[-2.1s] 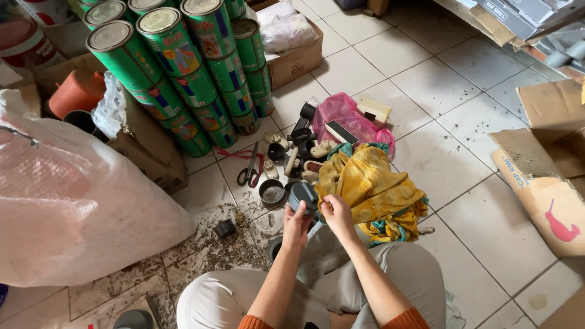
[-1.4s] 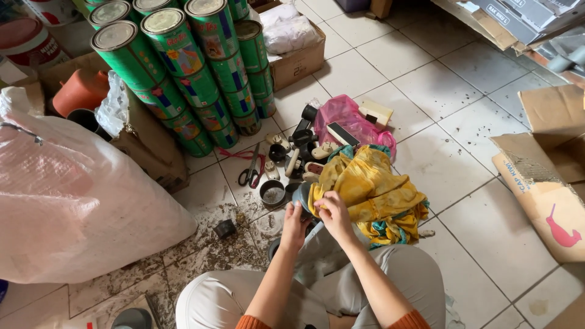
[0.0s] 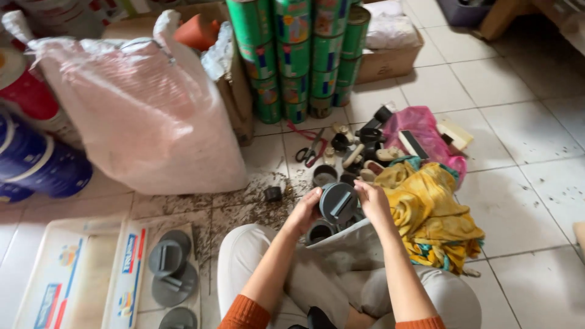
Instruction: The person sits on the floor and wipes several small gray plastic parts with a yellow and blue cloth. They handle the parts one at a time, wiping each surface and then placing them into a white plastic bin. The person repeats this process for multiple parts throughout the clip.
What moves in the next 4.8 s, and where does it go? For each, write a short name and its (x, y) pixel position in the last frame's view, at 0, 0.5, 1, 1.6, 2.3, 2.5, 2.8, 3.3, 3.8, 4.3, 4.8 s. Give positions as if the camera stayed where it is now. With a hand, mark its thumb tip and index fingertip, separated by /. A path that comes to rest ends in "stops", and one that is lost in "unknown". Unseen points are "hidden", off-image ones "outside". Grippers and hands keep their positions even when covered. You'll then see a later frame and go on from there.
gray round plastic cap: (338, 203) (225, 207) (149, 312) (170, 308) (164, 316) (164, 316) (164, 316) hidden hidden hidden hidden
gray round plastic cap: (319, 234) (319, 234) (319, 234) (319, 234) (319, 234) (319, 234) (318, 234) (321, 197) (324, 197) (318, 206) (320, 203)
left hand: (321, 191)/(325, 191) (216, 228)/(212, 195) outside/(127, 309) (168, 325)/(146, 312) (172, 270)/(166, 256) (235, 227)/(234, 210) (331, 208)/(329, 195) (317, 193)/(320, 198) (315, 198)/(311, 200) (301, 197)/(293, 202) (312, 200)/(304, 203)
right hand: (356, 186)/(353, 181) (234, 222)/(222, 194) (144, 310)/(161, 289) (180, 311)/(185, 288) (182, 266)/(176, 255) (253, 222)/(246, 210) (324, 229)/(326, 220) (331, 201)/(335, 197) (319, 212)/(328, 189) (320, 219)/(319, 201) (321, 216)/(321, 199)

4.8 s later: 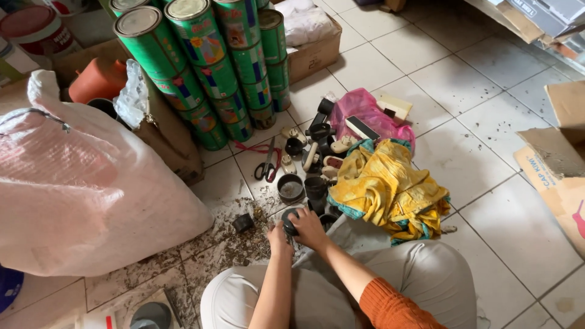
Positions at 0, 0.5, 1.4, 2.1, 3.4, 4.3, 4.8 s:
gray round plastic cap: (292, 221) (298, 215) (317, 205) (342, 194) (336, 187) (344, 188) (349, 192)
yellow and blue cloth: (388, 189) (390, 187) hidden (423, 181) stops
left hand: (282, 221)/(276, 225) (289, 217)/(289, 219) (305, 207)/(306, 204) (335, 192)/(337, 195) (328, 189)/(329, 189) (328, 189)/(330, 188) (331, 187)/(335, 188)
right hand: (296, 234)/(290, 218) (334, 207)/(337, 192) unknown

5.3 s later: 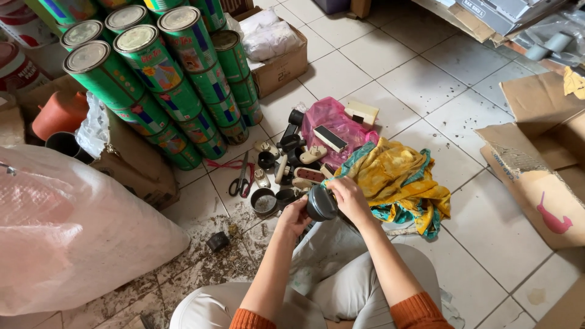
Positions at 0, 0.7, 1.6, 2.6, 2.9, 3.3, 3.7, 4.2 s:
gray round plastic cap: (321, 203) (313, 196) (315, 190) (322, 204) (313, 218) (321, 227) (317, 228) (330, 226)
yellow and blue cloth: (394, 184) (392, 185) (392, 184) (394, 185) (386, 190) (392, 193) (397, 203) (396, 194)
left hand: (304, 196)/(307, 197) (296, 189)/(300, 193) (309, 191)/(309, 189) (317, 211)/(318, 208) (311, 219)/(310, 214) (317, 239)/(319, 236) (314, 236)/(316, 232) (331, 234)/(332, 219)
right hand: (332, 189)/(326, 188) (340, 183)/(337, 176) (331, 183)/(333, 177) (329, 194)/(324, 190) (318, 210)/(315, 207) (331, 206)/(324, 200) (330, 228)/(327, 221) (338, 210)/(337, 203)

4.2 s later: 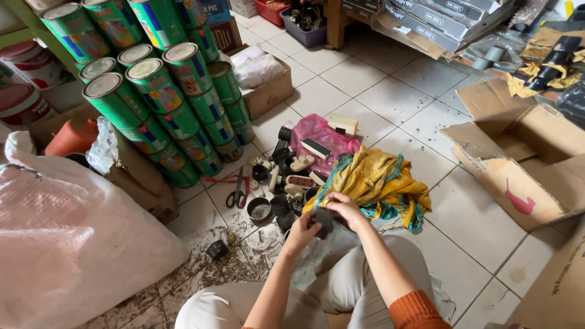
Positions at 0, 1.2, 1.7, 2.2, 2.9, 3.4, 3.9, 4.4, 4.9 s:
gray round plastic cap: (319, 220) (322, 205) (303, 203) (302, 199) (320, 215) (303, 216) (306, 216) (308, 214) (313, 207)
left hand: (321, 227)/(320, 214) (312, 219)/(314, 213) (307, 211)/(304, 211) (302, 208)/(299, 206) (304, 219)/(307, 212) (300, 212)/(294, 206) (299, 206)/(301, 207) (297, 195)/(313, 214) (303, 189)/(319, 207)
right hand: (325, 205)/(324, 200) (335, 187)/(336, 184) (325, 201)/(324, 197) (329, 203)/(332, 198) (333, 197)/(332, 198) (326, 207)/(330, 200) (310, 213)/(307, 206) (326, 210)/(312, 206) (330, 206)/(316, 195)

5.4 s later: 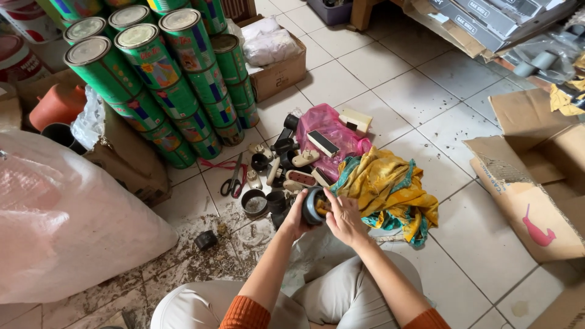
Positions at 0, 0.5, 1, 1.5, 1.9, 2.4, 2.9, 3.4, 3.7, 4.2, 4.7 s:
gray round plastic cap: (314, 206) (309, 207) (296, 210) (290, 212) (289, 210) (287, 212) (290, 227) (286, 216) (292, 217) (287, 224) (278, 225)
yellow and blue cloth: (386, 190) (385, 191) (383, 192) (382, 193) (381, 193) (380, 193) (385, 193) (370, 198) stops
left hand: (308, 187)/(319, 203) (299, 190)/(308, 200) (295, 205)/(291, 190) (284, 202)/(282, 194) (288, 212)/(281, 194) (282, 203)/(284, 196) (275, 212)/(303, 225) (262, 202)/(272, 206) (281, 232)/(277, 228) (277, 241)/(272, 231) (273, 234)/(268, 224)
right hand: (328, 215)/(324, 187) (318, 229)/(316, 219) (301, 217)/(303, 215) (296, 229)/(299, 224) (296, 225)/(298, 218) (297, 229)/(298, 225) (340, 190)/(337, 173) (287, 226)/(300, 205) (301, 220)/(304, 219) (296, 223)/(304, 218) (294, 221)/(295, 212)

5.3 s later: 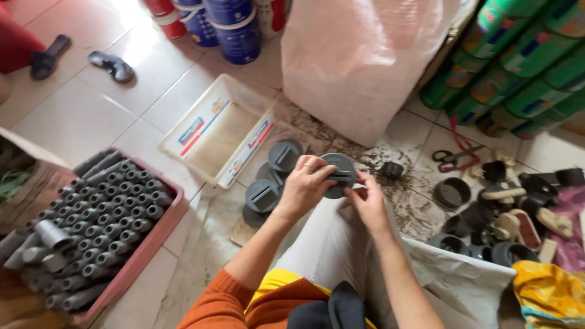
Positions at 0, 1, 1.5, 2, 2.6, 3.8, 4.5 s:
gray round plastic cap: (335, 175) (274, 167) (287, 167) (287, 167) (287, 167) hidden hidden
gray round plastic cap: (445, 245) (445, 245) (445, 245) (453, 238) (453, 221) (450, 217) (482, 251)
yellow and blue cloth: (551, 294) (551, 294) (551, 294) (551, 294) (551, 294) outside outside
left hand: (337, 181)/(336, 167) (271, 171)/(268, 160) (294, 163)/(294, 153) (469, 211)/(480, 200) (456, 210)/(447, 201) (468, 229)/(441, 209) (493, 241)/(480, 244)
right hand: (347, 188)/(356, 170) (289, 178)/(293, 163) (300, 167)/(301, 152) (442, 233)/(454, 237) (460, 229)/(460, 228) outside (477, 270)/(476, 276)

